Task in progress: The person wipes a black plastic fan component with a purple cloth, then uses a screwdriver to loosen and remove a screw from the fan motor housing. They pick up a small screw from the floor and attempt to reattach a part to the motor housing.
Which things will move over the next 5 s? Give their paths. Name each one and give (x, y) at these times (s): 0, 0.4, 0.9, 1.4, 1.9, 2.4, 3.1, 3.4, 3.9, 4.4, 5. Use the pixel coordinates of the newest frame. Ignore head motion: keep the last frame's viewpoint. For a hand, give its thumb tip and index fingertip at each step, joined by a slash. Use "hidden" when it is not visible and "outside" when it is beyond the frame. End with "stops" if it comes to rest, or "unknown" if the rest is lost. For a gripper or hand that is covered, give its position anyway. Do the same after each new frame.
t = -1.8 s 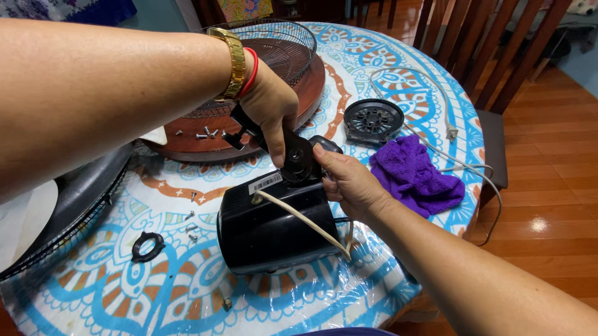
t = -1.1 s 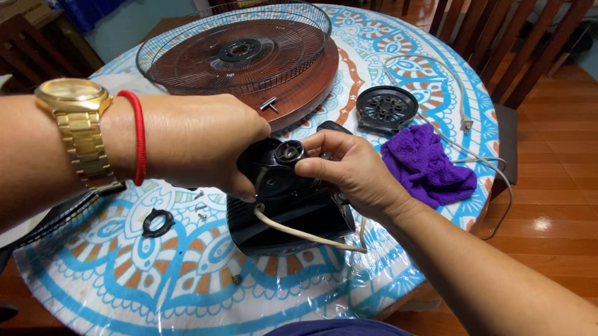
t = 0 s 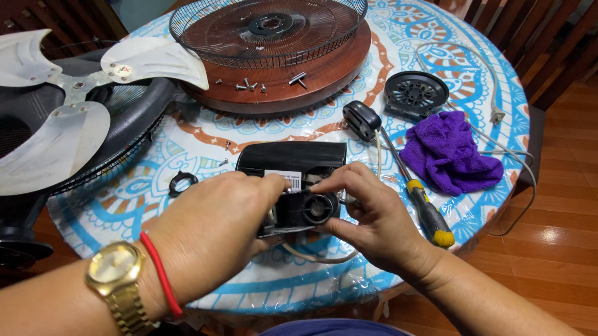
black fan motor housing: (292, 173) (294, 179) (280, 186) (274, 185) (275, 187) (273, 185) (269, 185) (271, 186) (272, 185) (265, 184) (266, 184)
black plastic fan neck bracket: (278, 213) (289, 228) (292, 244) (285, 252) (285, 260) (282, 260) (279, 253) (277, 252) (280, 249) (279, 251) (276, 254)
small metal bolt: hidden hidden hidden (305, 193) (296, 201) (291, 210) (283, 222) (277, 219) (281, 221) (283, 211) (287, 210)
left hand: (278, 241)/(278, 202) (267, 255)/(266, 217) (267, 252)/(273, 230) (287, 293)/(272, 226) (292, 291)/(270, 238) (292, 290)/(269, 247) (287, 278)/(265, 222) (287, 277)/(262, 223) (287, 276)/(265, 235) (290, 278)/(265, 231) (290, 274)/(276, 222)
right hand: (320, 227)/(315, 190) (330, 214)/(324, 196) (293, 211)/(291, 205) (312, 177)/(316, 187) (302, 207)/(288, 204) (288, 217)/(295, 223) (295, 222)/(290, 217) (303, 242)/(286, 219) (287, 219)/(291, 221) (287, 206)/(286, 200) (296, 212)/(293, 206)

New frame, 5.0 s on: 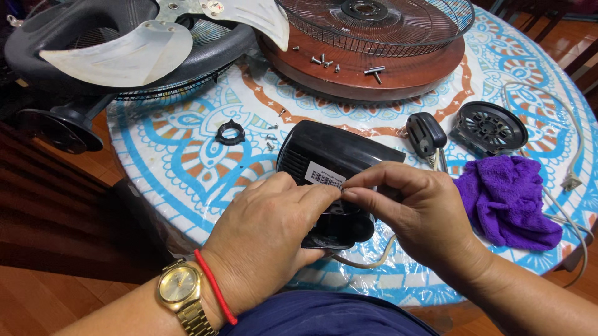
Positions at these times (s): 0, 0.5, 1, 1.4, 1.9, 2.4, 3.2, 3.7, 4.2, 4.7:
black fan motor housing: (336, 159) (340, 159) (337, 161) (335, 163) (337, 162) (338, 160) (356, 152) (354, 153) (360, 153) (364, 157)
black plastic fan neck bracket: (322, 229) (323, 226) (322, 230) (320, 233) (321, 232) (323, 237) (356, 214) (351, 217) (353, 215) (356, 218)
small metal bolt: (341, 191) (346, 188) (342, 192) (339, 196) (335, 200) (350, 192) (374, 178) (355, 188) (358, 187) (364, 189)
left hand: (328, 253)/(335, 198) (329, 251)/(336, 191) (323, 256)/(323, 198) (320, 260)/(324, 199) (320, 259)/(314, 212) (320, 262)/(326, 213) (352, 238)/(358, 191) (348, 240)/(348, 192) (351, 235)/(371, 176) (354, 238)/(374, 185)
right hand: (351, 196)/(348, 190) (353, 194)/(350, 190) (340, 196)/(348, 202) (340, 199)/(340, 205) (346, 200)/(341, 203) (357, 184)/(354, 189) (382, 167)/(377, 179) (365, 183)/(357, 183) (372, 178)/(365, 184) (381, 185)/(365, 189)

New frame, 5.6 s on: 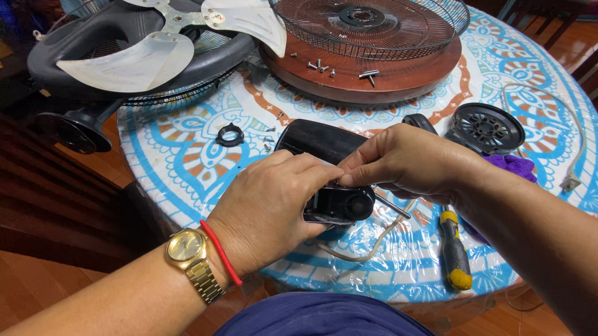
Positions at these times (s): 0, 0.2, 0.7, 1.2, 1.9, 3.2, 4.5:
black fan motor housing: (327, 149) (328, 150) (335, 155) (340, 153) (345, 149) (335, 167) (331, 150)
black plastic fan neck bracket: (322, 205) (322, 206) (322, 203) (326, 199) (337, 193) (312, 210) (267, 174)
small metal bolt: (336, 181) (338, 182) (338, 181) (343, 178) (352, 171) hidden (405, 205)
left hand: (323, 228)/(338, 178) (321, 229)/(339, 174) (316, 227)/(336, 174) (318, 223)/(341, 171) (334, 211)/(343, 172) (325, 223)/(306, 196) (272, 202)/(284, 164)
right hand: (344, 178)/(344, 182) (356, 178)/(350, 180) (354, 201)/(346, 183) (356, 194)/(351, 182) (362, 189)/(357, 176) (389, 192)/(393, 189) (416, 193)/(422, 177)

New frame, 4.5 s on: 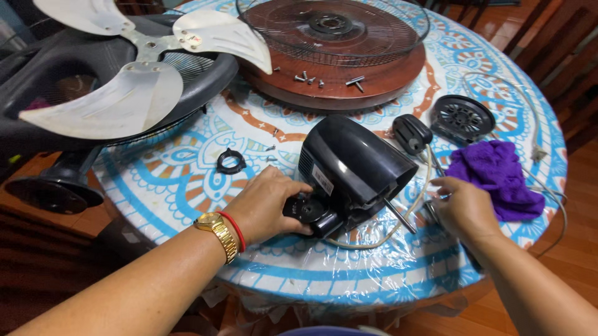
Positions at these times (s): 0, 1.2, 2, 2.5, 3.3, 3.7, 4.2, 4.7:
black fan motor housing: (355, 170) (342, 164) (354, 155) (356, 152) (362, 147) (364, 147) (359, 147) (357, 147)
black plastic fan neck bracket: (297, 207) (279, 211) (278, 195) (284, 189) (283, 210) (253, 209) stops
left hand: (305, 235)/(307, 192) (288, 233)/(285, 209) (288, 201)/(288, 191) (288, 191)/(301, 179) (293, 232)/(290, 199) (327, 174)/(325, 173) (325, 173)/(326, 168) (325, 174)/(331, 168)
right hand: (431, 195)/(432, 178) (340, 211)/(328, 146) (333, 230)/(325, 187) (354, 218)/(344, 185) (379, 203)/(372, 170) (380, 202)/(372, 167) (373, 206)/(367, 170) (364, 211)/(359, 171)

